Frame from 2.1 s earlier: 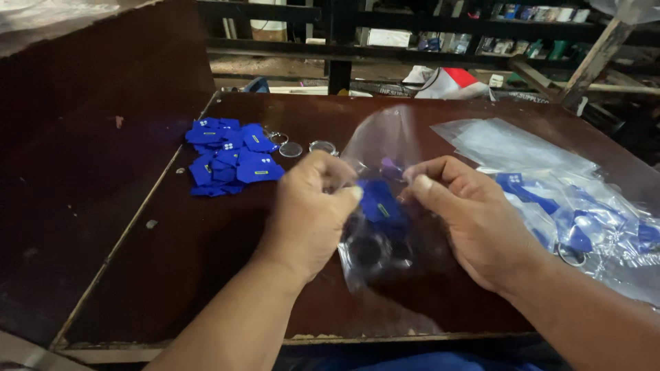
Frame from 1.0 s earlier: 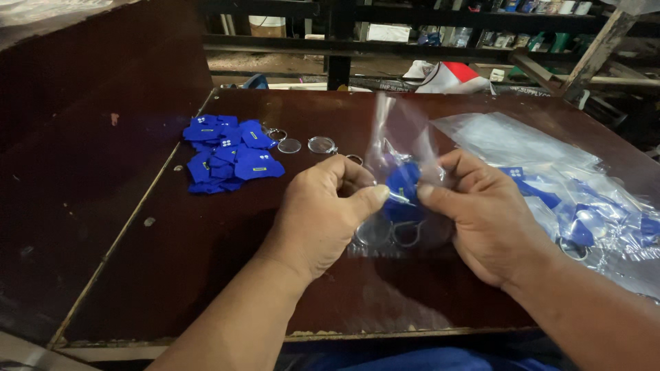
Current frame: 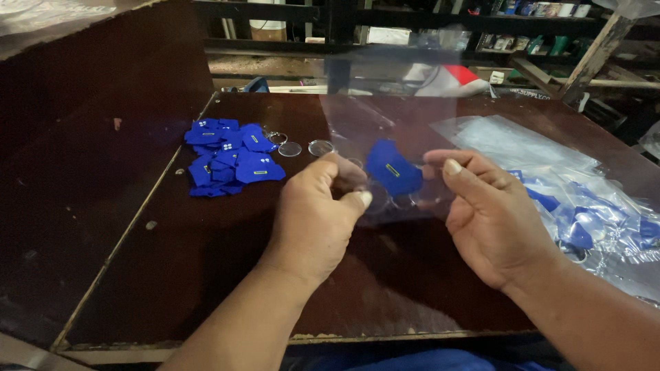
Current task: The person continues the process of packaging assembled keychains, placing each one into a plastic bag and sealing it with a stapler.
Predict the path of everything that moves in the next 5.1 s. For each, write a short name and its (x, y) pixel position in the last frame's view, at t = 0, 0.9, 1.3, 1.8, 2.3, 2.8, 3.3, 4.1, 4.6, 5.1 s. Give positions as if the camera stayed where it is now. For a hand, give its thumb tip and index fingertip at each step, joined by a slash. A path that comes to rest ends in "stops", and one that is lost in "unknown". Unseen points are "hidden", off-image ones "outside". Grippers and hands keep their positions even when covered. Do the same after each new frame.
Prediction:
clear plastic bag with keychain and blue tag: (394, 139) (420, 151) (410, 159) (393, 179) (382, 172) (386, 175) (386, 173) (399, 171) (416, 162) (408, 172)
left hand: (368, 197)/(370, 184) (362, 198)/(364, 172) (361, 203)/(365, 183) (354, 195)/(358, 194) (354, 190)/(352, 188) (356, 192)/(359, 182) (359, 193)/(367, 185) (343, 183)/(352, 168) (315, 170)/(325, 157) (223, 157)/(221, 136)
right hand: (446, 167)/(432, 159) (428, 180)/(425, 168) (422, 180)/(416, 172) (440, 158)/(413, 173) (457, 192)/(456, 171) (459, 189)/(460, 163) (424, 191)/(454, 133) (431, 190)/(428, 180) (446, 185)/(448, 177) (439, 191)/(444, 181)

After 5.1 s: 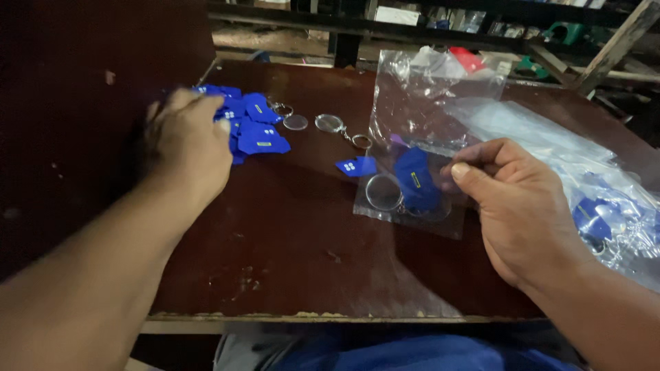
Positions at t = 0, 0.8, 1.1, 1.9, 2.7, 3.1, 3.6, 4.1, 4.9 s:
blue tag with four white dots: hidden hidden hidden hidden hidden hidden hidden (220, 107) (340, 135)
left hand: (224, 122)/(222, 99) (258, 122)/(250, 115) (244, 124)/(240, 121) (197, 112)/(199, 82) (240, 121)/(241, 122) (237, 115)/(232, 119) (223, 116)/(229, 99) (227, 106)/(219, 107) (325, 126)/(332, 123)

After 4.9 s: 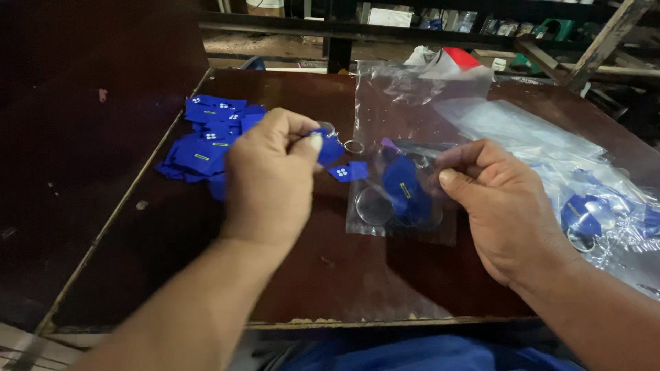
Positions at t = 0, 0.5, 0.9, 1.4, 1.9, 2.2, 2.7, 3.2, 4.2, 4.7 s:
clear plastic bag with keychain and blue tag: (412, 155) (398, 180) (400, 184) (405, 196) (402, 211) (398, 210) (403, 241) (403, 231) (400, 229) (391, 213)
blue tag with four white dots: (328, 147) (346, 159) (367, 163) (386, 163) (389, 188) (393, 202) (414, 195) (428, 166) (429, 168) (455, 159)
left hand: (313, 139)/(320, 136) (340, 151)/(334, 136) (336, 169)/(354, 173) (372, 166)/(385, 167) (375, 172)/(385, 181) (359, 158)/(362, 171) (365, 172)/(369, 183) (368, 174)/(369, 179) (367, 177)/(370, 185) (342, 160)/(348, 170)
right hand: (442, 174)/(442, 162) (436, 178)/(431, 163) (436, 180)/(431, 166) (415, 198)/(399, 176) (409, 203)/(386, 178) (409, 194)/(392, 199) (424, 178)/(415, 187) (449, 160)/(444, 163) (437, 179)/(442, 172) (469, 156)/(472, 153)

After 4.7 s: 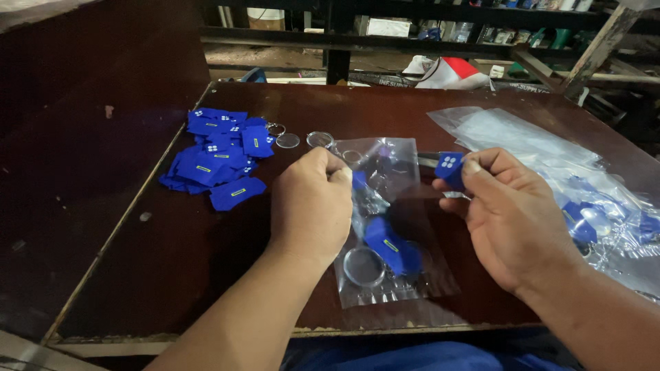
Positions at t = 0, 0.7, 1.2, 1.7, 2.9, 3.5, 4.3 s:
clear plastic bag with keychain and blue tag: (390, 223) (396, 213) (396, 214) (401, 228) (399, 233) stops
blue tag with four white dots: (451, 169) (440, 187) (431, 180) (424, 183) (448, 166) (450, 159) (447, 163)
left hand: (341, 172)/(346, 181) (359, 177)/(365, 176) (357, 176)/(359, 173) (375, 176)/(375, 180) (369, 176)/(367, 192) stops
right hand: (464, 166)/(467, 163) (455, 170)/(451, 173) (441, 184)/(450, 179) (436, 184)/(441, 179) (460, 169)/(467, 166) (457, 175)/(464, 163) (457, 174)/(460, 168)

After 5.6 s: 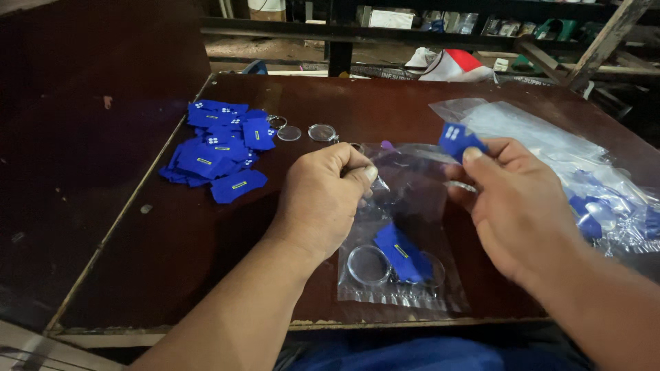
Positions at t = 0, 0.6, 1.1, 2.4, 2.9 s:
clear plastic bag with keychain and blue tag: (400, 229) (398, 230) (399, 229) (396, 223) (401, 165)
blue tag with four white dots: (460, 142) (416, 130) (414, 134) (409, 172) (413, 152)
left hand: (371, 173)/(371, 186) (371, 169)/(368, 186) (371, 162)/(366, 188) (366, 169)/(373, 166) (373, 195)/(380, 163)
right hand: (468, 153)/(471, 145) (427, 138)/(425, 139) (428, 138)/(422, 140) (422, 151)/(408, 138) (447, 89)/(443, 65)

